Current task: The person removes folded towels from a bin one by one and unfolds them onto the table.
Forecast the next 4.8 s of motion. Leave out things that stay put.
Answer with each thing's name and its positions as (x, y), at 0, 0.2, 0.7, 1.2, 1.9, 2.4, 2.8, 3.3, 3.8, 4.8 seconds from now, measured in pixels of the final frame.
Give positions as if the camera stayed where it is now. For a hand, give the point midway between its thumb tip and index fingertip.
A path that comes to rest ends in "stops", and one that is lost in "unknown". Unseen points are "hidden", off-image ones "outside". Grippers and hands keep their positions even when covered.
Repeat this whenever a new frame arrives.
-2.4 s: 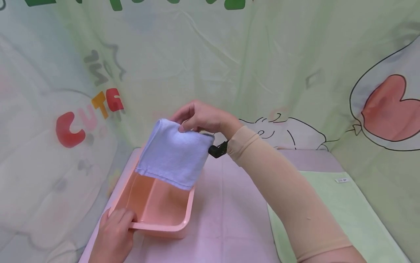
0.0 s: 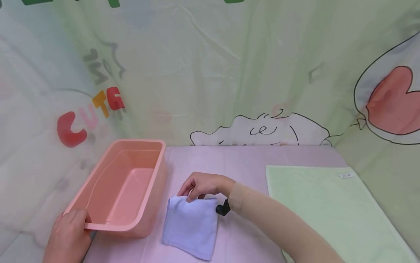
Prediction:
light blue towel: (191, 226) (192, 219) (189, 205) (187, 201) (186, 202) (186, 202) (186, 202) (186, 202) (186, 203) (190, 200)
left hand: (99, 225) (98, 226) (96, 226) (98, 225) (107, 225) (142, 214) (168, 217) (191, 220) (192, 221) (188, 225)
right hand: (193, 200) (195, 192) (192, 181) (192, 179) (194, 173) (194, 171) (190, 174) (185, 178) (187, 182) (201, 175)

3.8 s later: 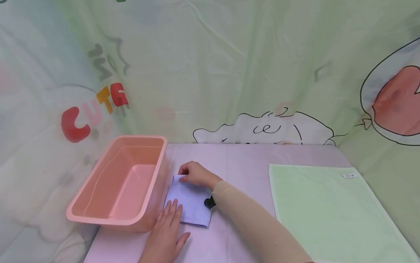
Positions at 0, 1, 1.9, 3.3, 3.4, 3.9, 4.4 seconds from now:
light blue towel: (190, 201) (193, 198) (199, 199) (206, 202) (207, 202) (209, 202) (216, 209)
right hand: (190, 180) (204, 173) (226, 175) (257, 189) (259, 190) (267, 194) (267, 193)

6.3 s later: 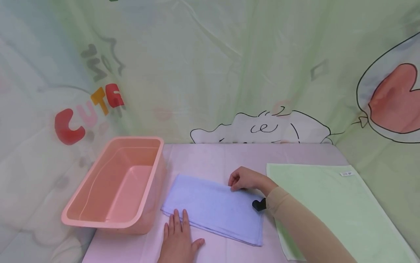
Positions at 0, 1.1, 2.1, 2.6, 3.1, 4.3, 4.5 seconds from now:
light blue towel: (213, 209) (214, 209) (208, 211) (204, 210) (202, 210) stops
left hand: (204, 224) (198, 201) unknown
right hand: (241, 189) (244, 195) (237, 209) (231, 215) (228, 217) (228, 205) (224, 195)

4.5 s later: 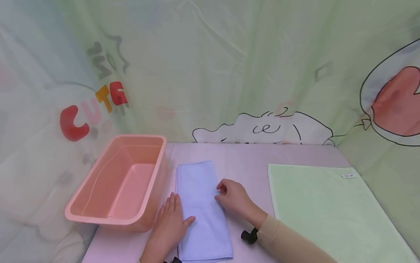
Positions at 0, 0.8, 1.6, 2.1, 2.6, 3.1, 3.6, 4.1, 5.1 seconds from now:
light blue towel: (201, 210) (201, 210) (202, 212) (202, 212) (202, 210) (203, 210) (204, 209) (207, 210) (216, 210)
left hand: (196, 205) (190, 223) (189, 223) (194, 220) (199, 224) (201, 224) (209, 233) (206, 231) (196, 228)
right hand: (226, 194) (189, 201) (192, 208) (193, 204) (201, 196) (213, 192) (224, 188) (232, 185) (253, 192)

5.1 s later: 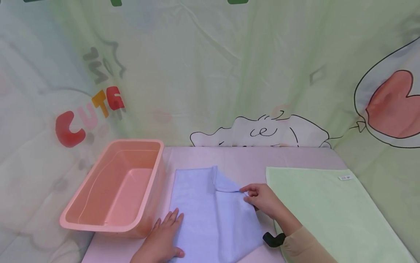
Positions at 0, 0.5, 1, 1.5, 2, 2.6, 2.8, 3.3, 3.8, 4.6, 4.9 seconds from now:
left hand: (194, 233) (190, 231) (190, 232) (189, 234) (191, 232) (209, 200) (215, 194) (224, 195) (226, 192) (219, 183) unknown
right hand: (251, 195) (260, 204) (264, 211) (268, 212) (269, 211) (247, 189) (238, 190) (230, 196) unknown

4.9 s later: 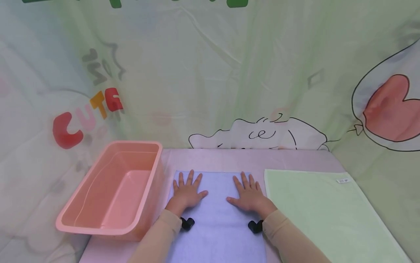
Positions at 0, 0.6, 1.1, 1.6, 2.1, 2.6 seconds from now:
right hand: (240, 187) (244, 184) (239, 199) (236, 221) (237, 233) (239, 238)

